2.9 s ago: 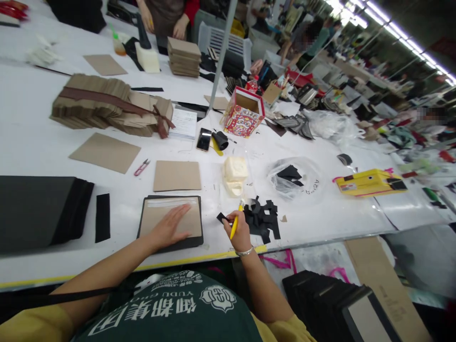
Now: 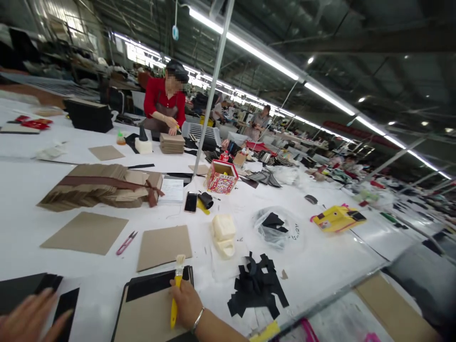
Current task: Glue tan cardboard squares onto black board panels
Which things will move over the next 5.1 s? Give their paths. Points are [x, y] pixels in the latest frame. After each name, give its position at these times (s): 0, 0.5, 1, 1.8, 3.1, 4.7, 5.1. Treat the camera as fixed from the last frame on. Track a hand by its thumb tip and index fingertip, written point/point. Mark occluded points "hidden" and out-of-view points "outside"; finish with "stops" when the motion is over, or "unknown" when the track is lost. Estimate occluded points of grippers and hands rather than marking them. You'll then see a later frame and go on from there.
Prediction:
yellow-handled glue brush: [176, 293] [176, 299] [186, 301] [240, 261] [153, 249] [214, 247] [201, 252]
black board panel: hidden hidden [123, 329] [154, 320] stops
tan cardboard square: [165, 246] [165, 246] [165, 246] [165, 246] [165, 246] [166, 242] [150, 220]
right hand: [171, 305]/[167, 289] [174, 307]/[167, 294] [175, 304]/[179, 291] [237, 255]/[234, 255] [150, 247]/[148, 249] [210, 244]/[209, 238] [194, 249]/[195, 248]

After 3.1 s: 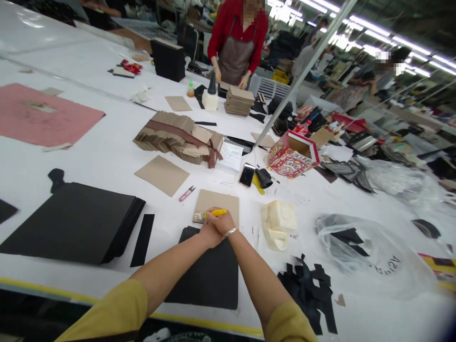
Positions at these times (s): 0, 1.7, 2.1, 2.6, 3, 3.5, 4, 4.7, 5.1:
yellow-handled glue brush: [211, 215] [278, 245] [266, 245] [268, 257] [287, 284] [256, 280] [247, 275] [247, 273] [244, 269]
tan cardboard square: [219, 204] [219, 209] [217, 187] [210, 218] [221, 252] [209, 266] [204, 264] stops
left hand: [227, 233]/[226, 221] [223, 225]/[223, 222] [211, 201]/[208, 198] [212, 251]/[205, 239] [184, 251]/[181, 243] [177, 270]/[178, 270] [172, 268]/[174, 266] [176, 265]/[173, 267] [176, 264]/[174, 267]
right hand: [210, 212]/[207, 212] [276, 240]/[273, 231] [258, 239]/[258, 237] [252, 255]/[263, 251] [273, 288]/[280, 280] [245, 277]/[248, 274] [238, 273]/[240, 269] [239, 272]/[241, 267] [237, 270]/[240, 265]

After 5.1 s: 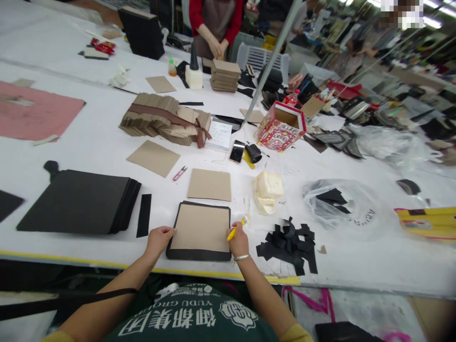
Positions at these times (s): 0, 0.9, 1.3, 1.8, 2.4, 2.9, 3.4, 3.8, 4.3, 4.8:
yellow-handled glue brush: [237, 229] [235, 230] [228, 224] [201, 209] [258, 250] [287, 245] [291, 238] [271, 227] [226, 228] [237, 213]
black fabric strip: hidden hidden hidden hidden hidden hidden hidden [255, 234] [212, 245] [205, 216]
left hand: [176, 229]/[175, 233] [175, 229]/[173, 234] [193, 236]/[199, 228] [195, 243]/[202, 232] stops
right hand: [230, 230]/[233, 226] [229, 230]/[232, 226] [220, 223]/[223, 216] [202, 207]/[201, 208] [253, 247]/[251, 238] [279, 249]/[278, 243] [291, 240]/[285, 236] [261, 228]/[263, 222] [216, 239]/[219, 230] [229, 219]/[231, 213]

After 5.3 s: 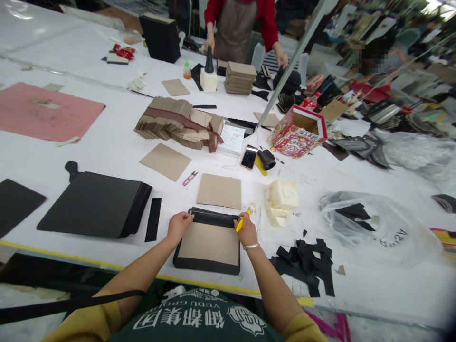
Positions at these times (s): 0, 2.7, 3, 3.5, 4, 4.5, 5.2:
yellow-handled glue brush: [244, 219] [265, 258] [273, 270] [254, 262] [242, 262] [259, 238] [212, 191]
black fabric strip: [214, 219] [228, 242] hidden hidden hidden hidden hidden
black board panel: [91, 203] hidden [216, 252] [212, 249] [209, 245] stops
right hand: [236, 222]/[239, 217] [252, 264]/[255, 254] [263, 272]/[264, 263] [248, 263]/[249, 254] [237, 266]/[237, 259] [262, 235]/[254, 230] [210, 190]/[208, 192]

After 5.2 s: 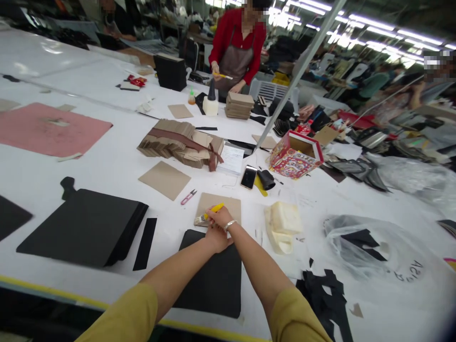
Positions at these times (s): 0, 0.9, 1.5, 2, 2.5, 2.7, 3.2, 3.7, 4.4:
yellow-handled glue brush: [210, 213] [246, 209] [251, 228] [205, 212] [247, 203] [261, 205] [264, 242] [269, 271] [250, 274]
tan cardboard square: [221, 206] [221, 206] [221, 206] [221, 206] [221, 206] [217, 211] [219, 197] [218, 243] [207, 268]
right hand: [208, 212]/[206, 214] [244, 210]/[242, 207] [247, 226]/[244, 224] [200, 215]/[201, 215] [244, 200]/[239, 203] [260, 203]/[257, 204] [256, 240]/[256, 239] [256, 270]/[261, 268] [242, 273]/[243, 269]

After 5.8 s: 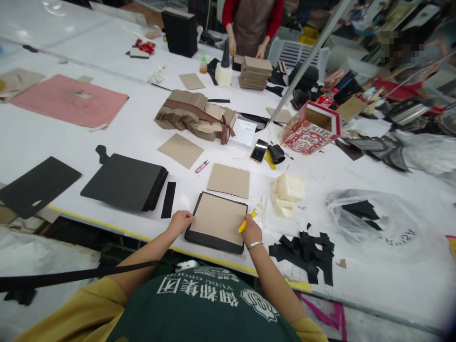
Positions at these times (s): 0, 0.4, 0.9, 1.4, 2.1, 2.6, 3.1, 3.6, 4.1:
yellow-handled glue brush: [248, 220] [249, 220] [244, 210] [248, 208] [257, 215] [302, 266] [299, 253] [256, 241] [255, 213]
black fabric strip: hidden hidden hidden hidden hidden hidden hidden [244, 238] [225, 209]
left hand: [194, 217]/[193, 221] [194, 218]/[192, 221] [211, 217]/[219, 208] [219, 234]/[225, 223] [218, 237]/[225, 228] [218, 239]/[225, 229] [218, 239]/[225, 230] [244, 239]/[246, 232] [207, 200]/[203, 206]
right hand: [245, 223]/[244, 221] [244, 223]/[244, 220] [238, 216]/[239, 209] [245, 206]/[242, 201] [255, 213]/[251, 214] [294, 264]/[293, 260] [297, 258]/[293, 250] [249, 244]/[250, 237] [246, 215]/[250, 211]

